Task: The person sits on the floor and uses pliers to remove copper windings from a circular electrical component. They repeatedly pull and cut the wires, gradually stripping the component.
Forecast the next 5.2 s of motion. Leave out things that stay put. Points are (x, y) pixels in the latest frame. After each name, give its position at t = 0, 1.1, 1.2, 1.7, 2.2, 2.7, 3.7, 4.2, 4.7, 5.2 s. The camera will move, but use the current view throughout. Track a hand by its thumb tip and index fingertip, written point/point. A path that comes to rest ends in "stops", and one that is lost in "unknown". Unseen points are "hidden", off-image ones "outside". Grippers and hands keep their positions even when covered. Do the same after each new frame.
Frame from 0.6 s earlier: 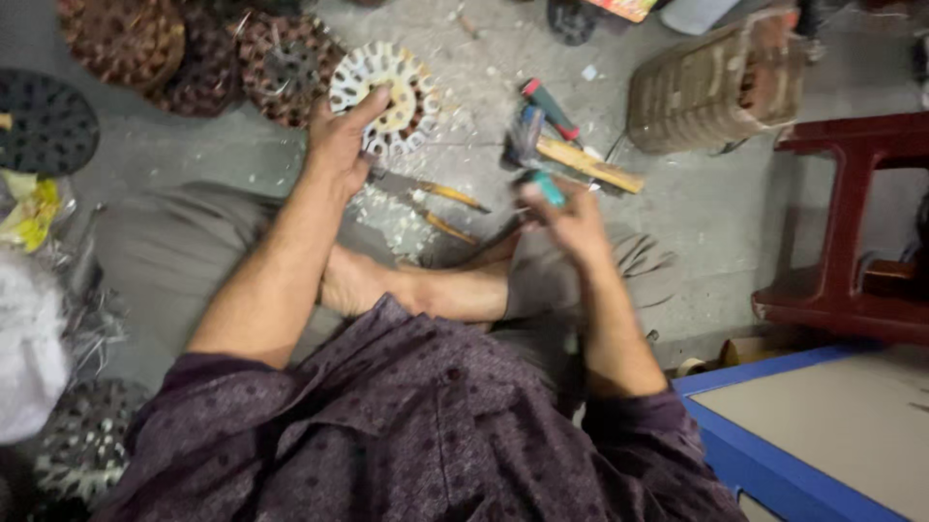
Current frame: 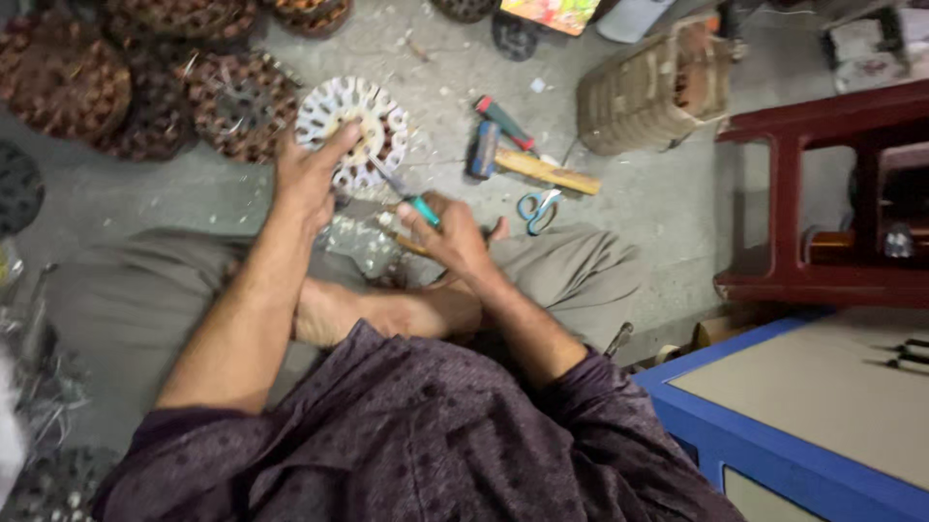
white circular slotted stator: (351, 133) (325, 119) (325, 118) (339, 123) (364, 127) (332, 124) (332, 122) (361, 132) (335, 126) (337, 123)
teal-handled pliers: (411, 199) (682, 123) (623, 142) (409, 188) (412, 203) (555, 177) (415, 198) (405, 208) (529, 197) (694, 120)
left hand: (359, 134)/(347, 108) (327, 121)/(314, 102) (328, 119)/(314, 101) (344, 122)/(329, 106) (369, 140)/(350, 109) (336, 122)/(312, 107) (334, 115)/(320, 102) (361, 125)/(332, 102) (342, 122)/(320, 108) (334, 122)/(324, 105)
right hand: (401, 210)/(409, 222) (663, 140)/(680, 138) (604, 157)/(607, 157) (404, 202)/(407, 213) (437, 182)/(430, 228) (541, 184)/(545, 179) (413, 214)/(414, 219) (416, 193)/(421, 228) (520, 204)/(522, 196) (667, 138)/(685, 137)

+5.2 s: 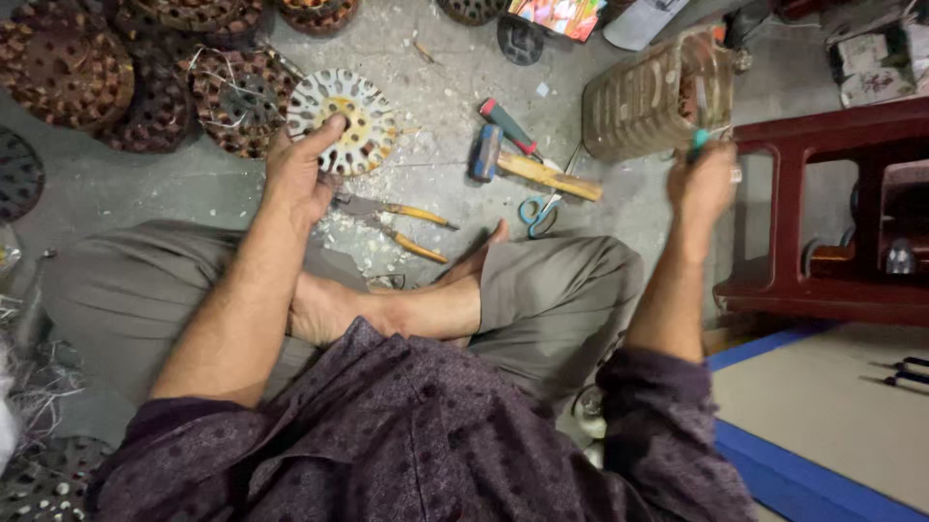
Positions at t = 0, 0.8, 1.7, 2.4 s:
white circular slotted stator: (341, 123) (356, 130) (332, 118) (294, 112)
teal-handled pliers: (700, 130) (413, 196) (579, 179) (685, 127)
left hand: (338, 122)/(328, 105) (349, 119)/(338, 107) (321, 104)/(313, 93) (257, 97)/(253, 92)
right hand: (672, 147)/(690, 147) (405, 211)/(419, 216) (561, 183)/(560, 190) (664, 154)/(681, 153)

